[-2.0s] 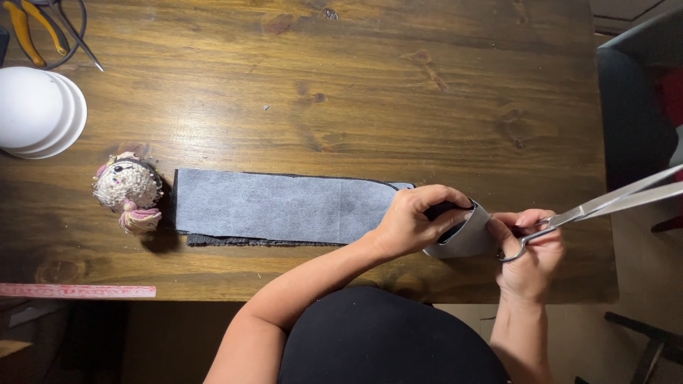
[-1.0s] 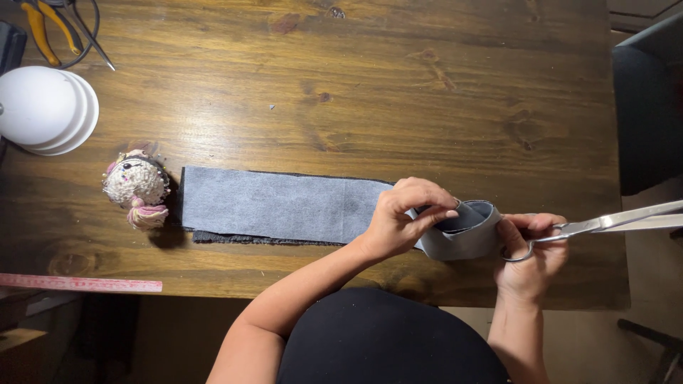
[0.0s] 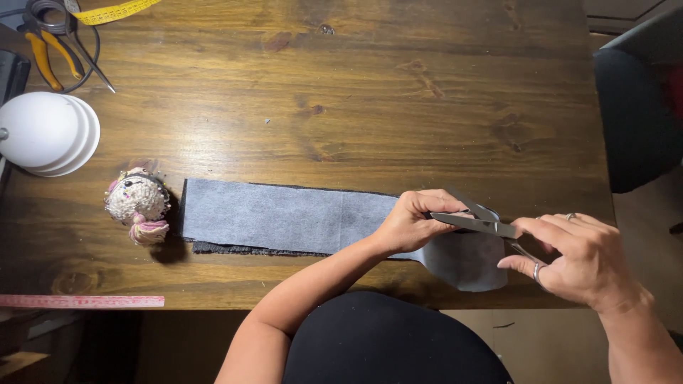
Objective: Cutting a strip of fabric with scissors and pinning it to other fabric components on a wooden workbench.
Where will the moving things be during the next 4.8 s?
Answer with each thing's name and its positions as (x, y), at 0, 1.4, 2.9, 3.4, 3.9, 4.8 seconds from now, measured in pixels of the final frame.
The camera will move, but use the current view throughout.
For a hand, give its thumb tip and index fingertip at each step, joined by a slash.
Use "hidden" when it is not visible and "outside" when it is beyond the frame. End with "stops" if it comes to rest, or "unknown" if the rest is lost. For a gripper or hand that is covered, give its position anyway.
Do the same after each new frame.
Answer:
silver metal scissors: (497, 228) (570, 207) (579, 264) (581, 263) (606, 245) (613, 231)
dark denim strip with pale backing: (326, 221) (340, 219) (340, 220) (338, 217) stops
left hand: (463, 226)/(470, 216) (454, 223)/(454, 228) (462, 252)/(461, 254) (458, 244)/(465, 246) (455, 220)/(462, 221) (484, 234)/(486, 220)
right hand: (496, 263)/(517, 230) (488, 252)/(514, 231) (470, 270)/(509, 270) (475, 258)/(504, 267) (501, 245)/(530, 251) (499, 218)/(522, 228)

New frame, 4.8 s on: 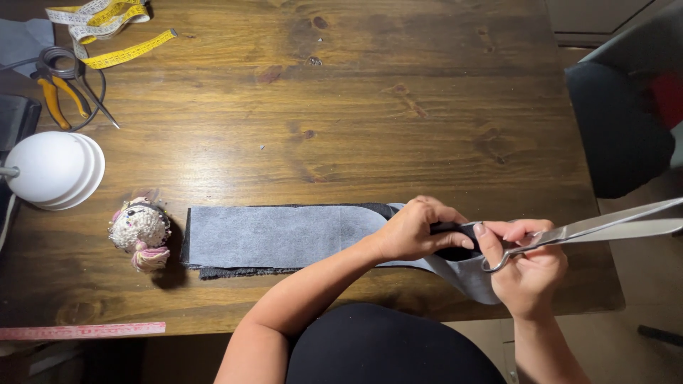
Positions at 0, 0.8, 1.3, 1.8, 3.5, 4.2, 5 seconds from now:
silver metal scissors: (560, 235) (495, 246) (492, 245) (572, 213) (556, 211) stops
dark denim strip with pale backing: (326, 234) (332, 243) (333, 243) (333, 240) (347, 132) (214, 109) (262, 51)
left hand: (470, 245)/(471, 231) (467, 242)/(478, 237) (466, 241)/(476, 237) (468, 232)/(476, 232) (323, 232)/(305, 240) (213, 151)/(198, 151) (249, 89)/(202, 53)
right hand: (482, 228)/(504, 238) (495, 295)/(519, 257) (491, 296)/(510, 259) (532, 240)/(557, 232) (440, 2)/outside (234, 100)/(254, 60) (446, 245)/(498, 235)

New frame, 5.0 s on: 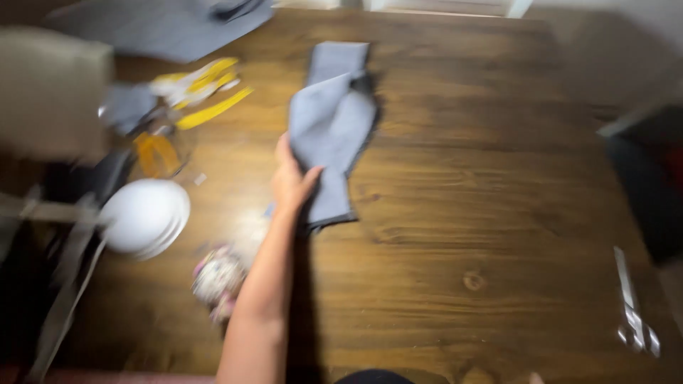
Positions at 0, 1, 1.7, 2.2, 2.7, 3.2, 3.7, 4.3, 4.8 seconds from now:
silver metal scissors: (631, 309) (473, 274) (188, 227) stops
crocheted doll pincushion: (219, 279) (219, 279) (133, 296) (88, 298) (105, 300) stops
dark denim strip with pale backing: (331, 133) (317, 146) (317, 146) (319, 141) (348, 232) (359, 269) (311, 289) (271, 305) (305, 321)
denim strip with stitched selvedge edge: hidden hidden hidden hidden hidden hidden (452, 208) (373, 305) (373, 305)
left hand: (321, 168)/(283, 136) (268, 336)/(210, 342) (141, 311)/(84, 292) (116, 318)/(57, 313) (327, 346)/(318, 288) (321, 342)/(321, 321) (184, 359)/(182, 358) (125, 365)/(127, 358) (230, 346)/(226, 346)
right hand: (510, 330)/(563, 321) (460, 306)/(461, 278) (191, 234)/(199, 235) (294, 214)/(302, 198) (381, 310)/(381, 300) unknown

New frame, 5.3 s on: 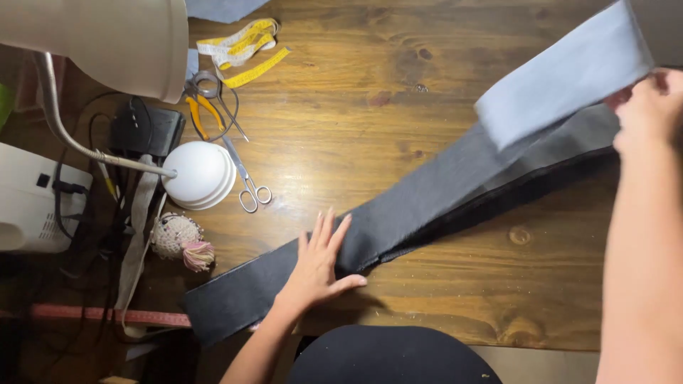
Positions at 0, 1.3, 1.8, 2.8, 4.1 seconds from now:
dark denim strip with pale backing: (555, 91) (392, 148) (350, 164) stops
denim strip with stitched selvedge edge: (523, 165) (523, 165) (523, 165) (381, 251) (272, 251)
left hand: (366, 279)/(345, 219) (305, 274)/(297, 238) (154, 340)/(158, 298) (277, 325)/(287, 301) (293, 259)/(305, 268)
right hand: (636, 82)/(641, 78) (453, 96)/(455, 83) (441, 167)/(439, 147) (489, 197)/(466, 197) (345, 248)/(329, 229)

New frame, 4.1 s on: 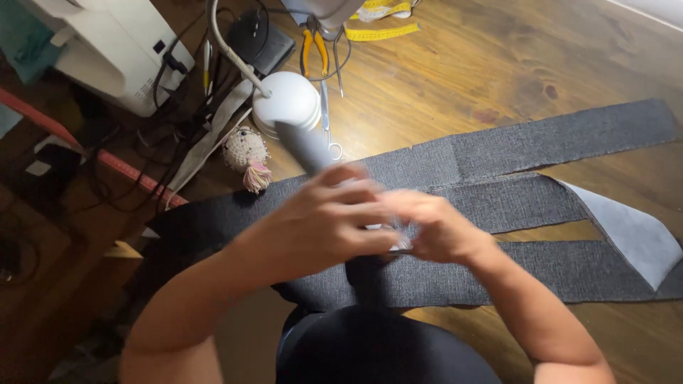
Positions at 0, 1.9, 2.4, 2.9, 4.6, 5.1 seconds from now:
denim strip with stitched selvedge edge: (480, 203) (518, 204) (428, 178) (431, 164) (456, 183) (471, 175)
left hand: (381, 221)/(389, 235) (318, 265)/(331, 254) (235, 233)/(232, 244) (235, 230)/(235, 231) (251, 235)/(244, 242) (260, 223)/(243, 230)

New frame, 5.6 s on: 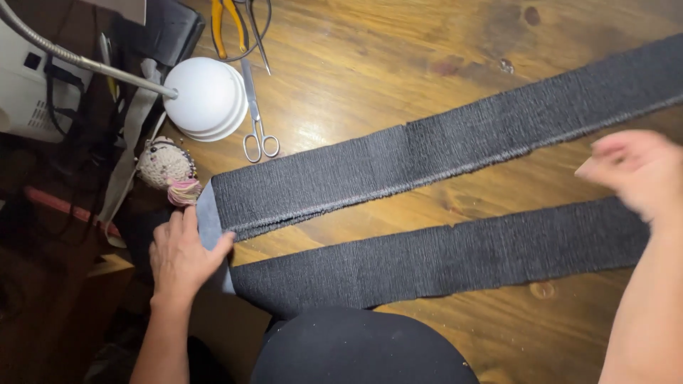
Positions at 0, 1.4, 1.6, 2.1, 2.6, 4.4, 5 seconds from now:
denim strip with stitched selvedge edge: (411, 155) (191, 214) (191, 214) hidden hidden hidden hidden
dark denim strip: (438, 260) (383, 177) (379, 173) (381, 169) (407, 186) (383, 192) (361, 199)
left hand: (232, 237)/(193, 215) (189, 212)/(174, 224) (188, 209)/(172, 207) (186, 196)/(167, 199) (179, 207)/(165, 207) (247, 206)/(227, 194) (259, 193)/(248, 195)
right hand: (579, 168)/(595, 149) outside (601, 86)/(615, 76) (595, 88)/(612, 80) (595, 144)/(620, 136) unknown

